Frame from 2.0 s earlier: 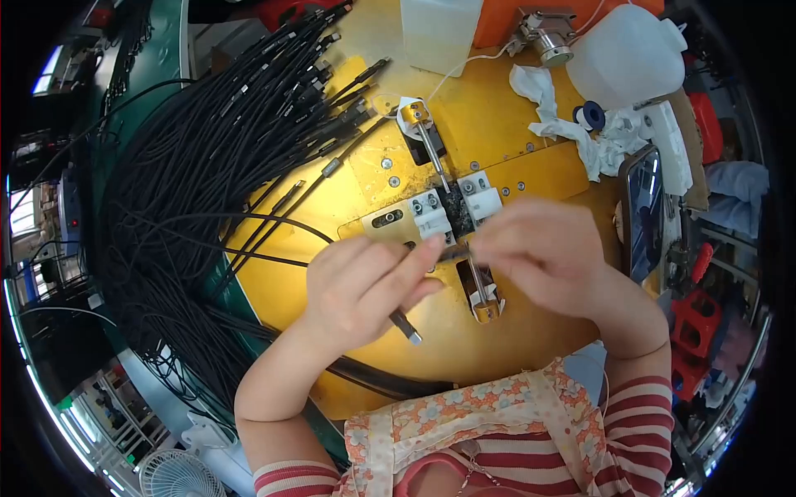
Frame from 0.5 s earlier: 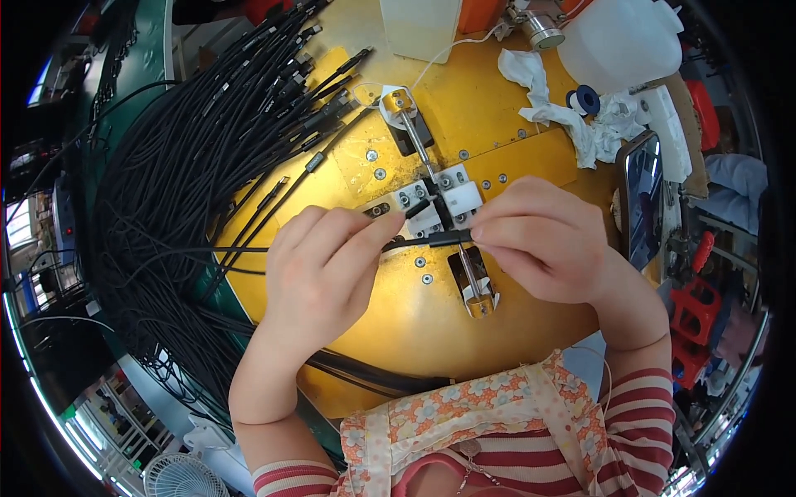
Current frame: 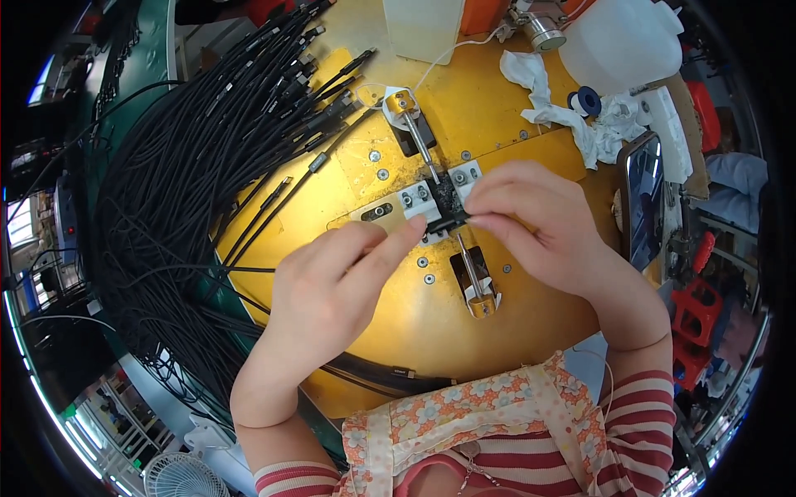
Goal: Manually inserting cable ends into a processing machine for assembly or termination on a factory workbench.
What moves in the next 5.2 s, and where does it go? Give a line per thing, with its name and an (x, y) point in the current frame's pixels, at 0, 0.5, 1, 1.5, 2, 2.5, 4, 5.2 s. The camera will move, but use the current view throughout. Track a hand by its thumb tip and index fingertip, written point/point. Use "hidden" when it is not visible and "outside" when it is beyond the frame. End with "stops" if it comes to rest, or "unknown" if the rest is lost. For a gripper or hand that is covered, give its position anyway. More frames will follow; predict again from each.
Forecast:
black cable with plug: (429, 227) (422, 217) (413, 219) (353, 262) hidden hidden hidden hidden
black cable with plug: (267, 204) (267, 204) (267, 204) (267, 204) (249, 217) (400, 288) (405, 222) (425, 340)
black cable with plug: (318, 162) (318, 162) (318, 162) (318, 162) (305, 158) (433, 293) (428, 258) (461, 324)
left hand: (388, 269)/(411, 237) (379, 249)/(416, 214) (381, 248)/(418, 213) (360, 298)/(356, 283) (244, 247)/(233, 239) (429, 273)/(412, 263) (393, 251)/(425, 210) (438, 347)/(441, 313)
right hand: (474, 228)/(478, 217) (483, 223)/(469, 205) (485, 234)/(470, 209) (485, 222)/(482, 209) (483, 213)/(484, 207) (475, 272)/(463, 259) (484, 275)/(476, 260) (489, 307)/(486, 297)

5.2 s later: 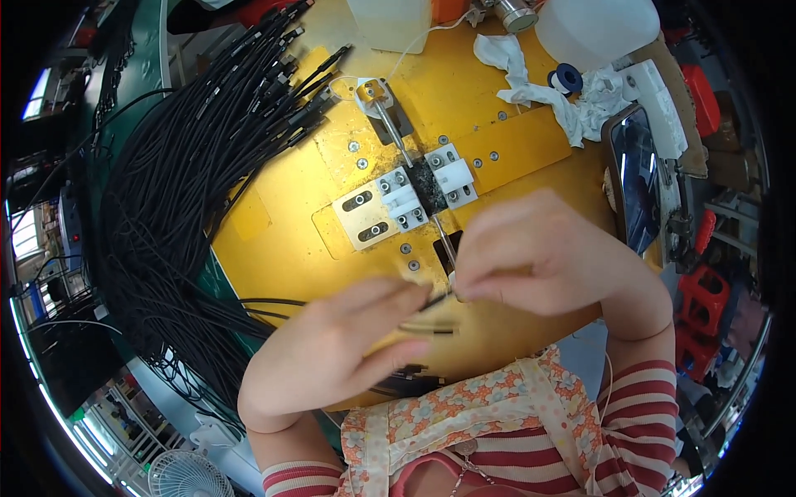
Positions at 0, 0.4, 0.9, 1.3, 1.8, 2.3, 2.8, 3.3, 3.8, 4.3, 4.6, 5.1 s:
black cable with plug: (429, 303) (402, 201) (402, 199) (402, 208) (368, 232) (384, 389) (397, 388) hidden hidden hidden hidden hidden
bunch of black cables: hidden hidden hidden hidden hidden hidden (193, 164) (330, 289) (371, 262) (375, 248) stops
left hand: (420, 333)/(422, 299) (366, 242)/(398, 200) (373, 234)/(398, 199) (370, 239)/(385, 203) (338, 278)/(328, 268) (366, 375)/(359, 367) (191, 186)/(177, 181) (310, 243)/(293, 214) (372, 242)/(389, 210) (375, 236)/(403, 203) stops
right hand: (470, 291)/(466, 280) (447, 193)/(445, 183) (462, 213)/(452, 189) (455, 219)/(450, 202) (469, 209)/(460, 192) (457, 211)/(463, 210) (448, 247)/(451, 236) (450, 312)/(442, 304) (461, 255)/(447, 248) (453, 195)/(453, 185) (468, 209)/(460, 192) (480, 265)/(473, 249)

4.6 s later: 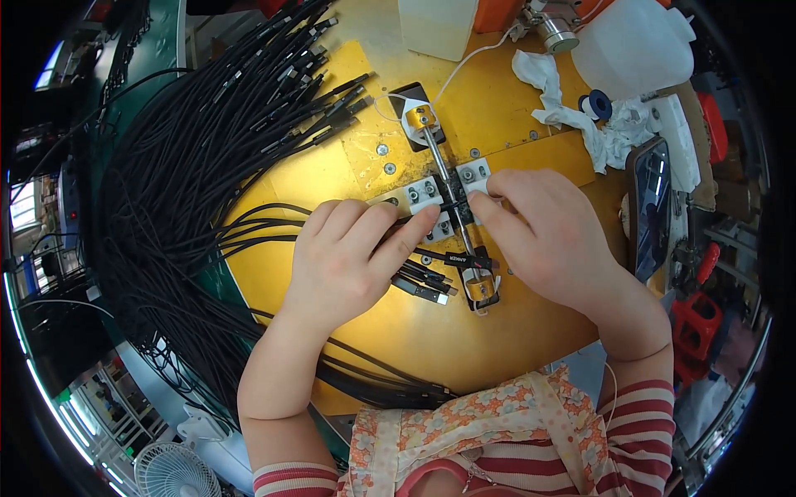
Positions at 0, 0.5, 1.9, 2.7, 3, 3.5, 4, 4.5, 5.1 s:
bunch of black cables: (398, 258) (397, 263) (398, 266) (400, 273) (395, 267) (393, 278) (393, 280) (397, 276) (414, 314)
left hand: (392, 245)/(427, 213) (392, 243)/(426, 211) (386, 246)/(427, 209) (385, 250)/(427, 209) (378, 251)/(419, 211) (382, 250)/(422, 211) (379, 256)/(424, 210) (378, 252)/(413, 210) (414, 323)/(423, 293)
right hand: (492, 225)/(487, 208) (500, 282)/(496, 267) (476, 213)/(477, 202) (487, 265)/(477, 255) (483, 248)/(478, 233) (475, 210)/(479, 205) (480, 239)/(474, 227) (490, 258)/(483, 247) (472, 315)/(473, 307)

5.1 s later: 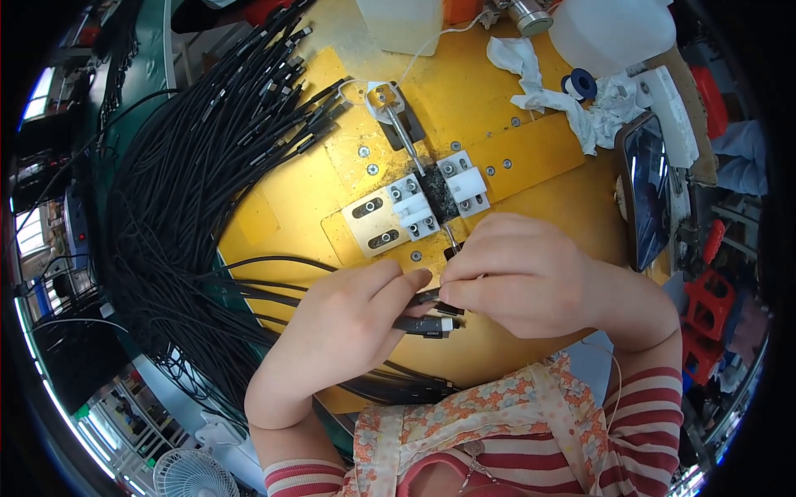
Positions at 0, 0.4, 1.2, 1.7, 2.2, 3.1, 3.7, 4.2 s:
bunch of black cables: (404, 311) (410, 297) (408, 282) (426, 274) (430, 291) (414, 295) (407, 314) (375, 392)
left hand: (408, 319)/(414, 289) (404, 292)/(415, 262) (360, 245)/(397, 209) (365, 251)/(399, 211) (394, 304)/(405, 258) (371, 238)/(403, 206) (373, 236)/(404, 202) (361, 358)/(354, 339)
right hand: (459, 309)/(459, 301) (457, 271)/(446, 260) (444, 264)/(445, 251) (477, 253)/(467, 243) (458, 272)/(454, 262) (463, 219)/(456, 198) (463, 224)/(449, 206) (469, 199)/(466, 196)

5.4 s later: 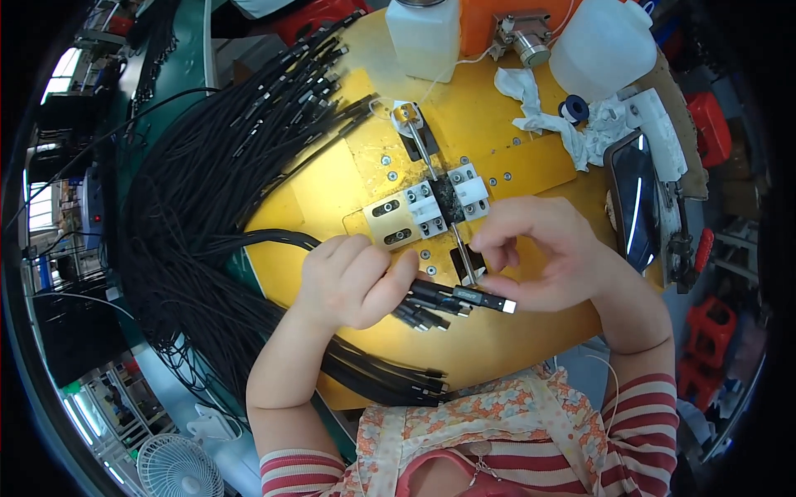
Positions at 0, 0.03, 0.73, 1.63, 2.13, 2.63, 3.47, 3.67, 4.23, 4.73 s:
bunch of black cables: (410, 296) (409, 295) (408, 265) (408, 266) (399, 305) (410, 298) (402, 272) (404, 275) (404, 271) (408, 294)
left hand: (404, 261)/(415, 246) (404, 260)/(411, 245) (406, 245)/(429, 217) (402, 248)/(428, 218) (404, 286)/(419, 242) (424, 290)/(440, 254) (401, 249)/(432, 214) (403, 250)/(434, 215) (400, 255)/(419, 214) (417, 278)/(434, 246)
right hand: (482, 288)/(464, 244) (484, 292)/(469, 255) (477, 217)/(474, 207) (488, 264)/(486, 253) (489, 263)/(486, 253) (483, 272)/(476, 262) (489, 227)/(483, 214) (476, 288)/(465, 274) (476, 254)/(471, 244) (479, 255)/(476, 250)

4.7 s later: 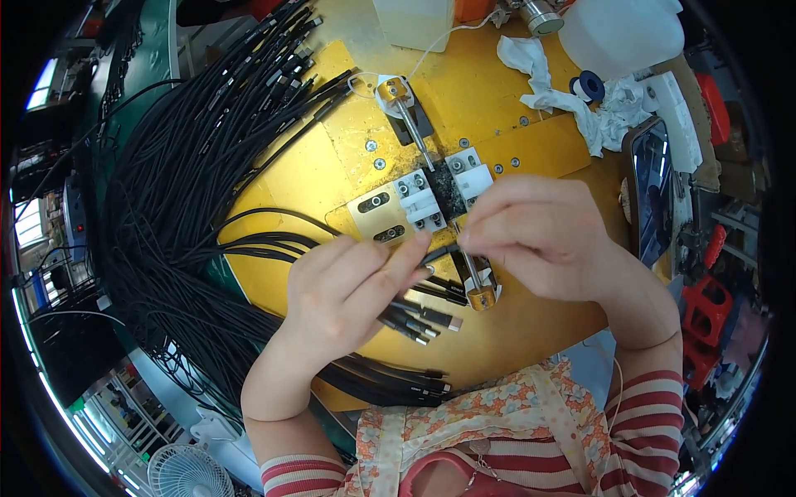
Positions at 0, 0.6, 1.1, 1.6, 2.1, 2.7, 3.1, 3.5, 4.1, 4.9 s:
bunch of black cables: (396, 296) (397, 265) (398, 269) (387, 276) (394, 293) (395, 277) (400, 278) (397, 273) stops
left hand: (405, 274)/(422, 240) (387, 240)/(418, 200) (387, 246)/(419, 201) (375, 266)/(401, 220) (420, 288)/(419, 255) (387, 242)/(421, 200) (388, 242)/(424, 200) (384, 239)/(416, 200) stops
right hand: (474, 250)/(470, 245) (476, 210)/(471, 197) (475, 298)/(472, 273) (476, 276)/(471, 264) (462, 281)/(458, 271) (477, 210)/(478, 202) (460, 284)/(448, 272) (476, 240)/(467, 230) (469, 204)/(471, 197) (473, 276)/(480, 261)

